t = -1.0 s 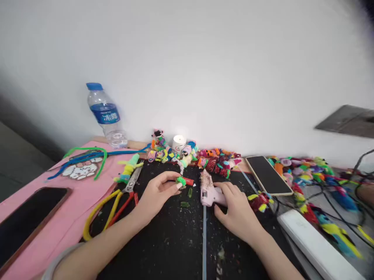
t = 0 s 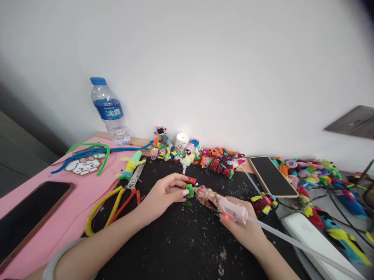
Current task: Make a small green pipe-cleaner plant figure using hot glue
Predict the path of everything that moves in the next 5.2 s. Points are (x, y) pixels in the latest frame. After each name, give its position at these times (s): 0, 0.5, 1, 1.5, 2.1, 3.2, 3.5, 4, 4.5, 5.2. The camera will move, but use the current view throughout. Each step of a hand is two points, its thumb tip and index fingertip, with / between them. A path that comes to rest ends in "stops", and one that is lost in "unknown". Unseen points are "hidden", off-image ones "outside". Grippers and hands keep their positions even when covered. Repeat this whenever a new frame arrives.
right hand: (218, 213)/(229, 219) (218, 211)/(229, 219) (217, 212)/(228, 220) (214, 213)/(220, 217) (217, 210)/(220, 216) (217, 210)/(224, 218) (216, 212)/(226, 220) stops

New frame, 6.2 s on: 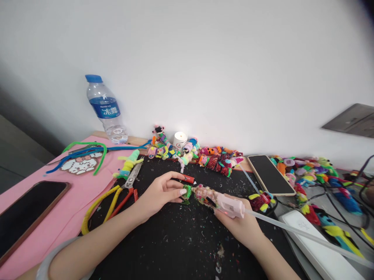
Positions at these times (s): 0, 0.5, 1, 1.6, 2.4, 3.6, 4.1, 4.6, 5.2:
right hand: (216, 208)/(216, 210) (215, 211)/(223, 220) (216, 209)/(216, 213) (216, 207)/(214, 209) (215, 210)/(220, 217) (216, 209)/(215, 213) (215, 213)/(217, 218) (216, 208)/(216, 212) (216, 211)/(222, 219)

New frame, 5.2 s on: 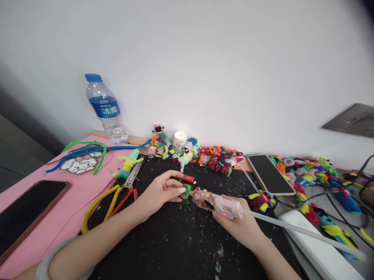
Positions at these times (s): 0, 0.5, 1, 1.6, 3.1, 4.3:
pink hot glue gun: (219, 203) (219, 204) (220, 201) (220, 202) (215, 197) (212, 192)
bright green pipe-cleaner figure: (186, 191) (186, 191) (186, 194) (186, 193) (183, 184) (184, 185)
left hand: (186, 190)/(186, 178) (186, 189)/(185, 179) (187, 191)/(187, 179) (187, 191)/(187, 179) (182, 181)/(179, 172) (183, 182)/(180, 173)
right hand: (215, 211)/(222, 218) (215, 211)/(219, 219) (217, 207)/(216, 211) (216, 208)/(217, 213) (222, 204)/(217, 190) (193, 210)/(186, 199)

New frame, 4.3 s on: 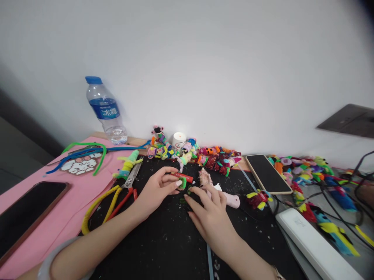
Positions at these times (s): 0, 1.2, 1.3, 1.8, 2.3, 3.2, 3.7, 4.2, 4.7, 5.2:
bright green pipe-cleaner figure: (182, 184) (191, 197) (192, 198) (192, 199) (191, 199) (189, 195) stops
small dark green leaf piece: (183, 201) (201, 199) (200, 198) (196, 199) (194, 200) (192, 198) stops
left hand: (181, 182)/(179, 173) (189, 199)/(190, 187) (189, 200)/(190, 189) (189, 203)/(191, 190) (189, 202)/(191, 189) (188, 198)/(190, 190) (189, 198)/(189, 191) stops
right hand: (192, 209)/(185, 198) (211, 203)/(202, 198) (211, 202)/(202, 198) (207, 203)/(198, 200) (206, 204)/(195, 201) (205, 205)/(195, 197) (205, 206)/(196, 197) (204, 208)/(195, 199) stops

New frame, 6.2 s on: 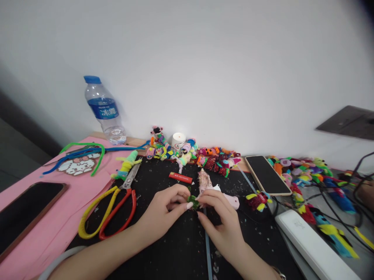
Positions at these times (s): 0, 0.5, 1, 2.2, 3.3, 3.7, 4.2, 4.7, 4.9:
bright green pipe-cleaner figure: (193, 202) (193, 202) (194, 202) (195, 200) (196, 201) (195, 198) (193, 197) (182, 182) (181, 181)
left hand: (190, 204)/(191, 201) (191, 205)/(190, 202) (191, 206)/(190, 203) (191, 207)/(191, 204) (192, 205)/(192, 201) (191, 204)/(190, 200) (189, 201)/(186, 185) (177, 182)/(174, 172) (177, 181)/(174, 172)
right hand: (202, 210)/(197, 203) (203, 208)/(196, 204) (203, 207)/(196, 204) (205, 208)/(201, 206) (205, 207)/(200, 208) (205, 211)/(203, 203) (206, 210)/(201, 195) (212, 200)/(206, 188) (201, 206)/(191, 194)

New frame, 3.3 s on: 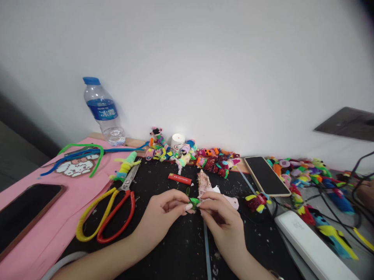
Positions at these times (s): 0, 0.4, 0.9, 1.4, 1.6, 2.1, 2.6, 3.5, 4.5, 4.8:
bright green pipe-cleaner figure: (195, 203) (194, 200) (192, 199) (181, 184) (180, 183) (180, 182) (181, 183) (193, 202) (194, 204) (194, 206)
small dark green leaf piece: (188, 191) (188, 191) (188, 191) (188, 191) (188, 191) hidden hidden (201, 202) (198, 204) (198, 205)
left hand: (191, 206)/(191, 202) (190, 206)/(189, 202) (188, 203)/(185, 187) (176, 184)/(173, 174) (176, 183)/(173, 174) (175, 183)/(174, 173) (177, 184)/(176, 174) (189, 206)/(189, 195) (190, 207)/(192, 201) (189, 208)/(193, 204)
right hand: (204, 209)/(199, 209) (205, 213)/(202, 204) (205, 211)/(200, 196) (211, 201)/(205, 190) (200, 207)/(190, 196) (192, 206)/(186, 204) (196, 208)/(186, 202) (206, 203)/(204, 207) (204, 203)/(203, 208) (203, 204)/(203, 211)

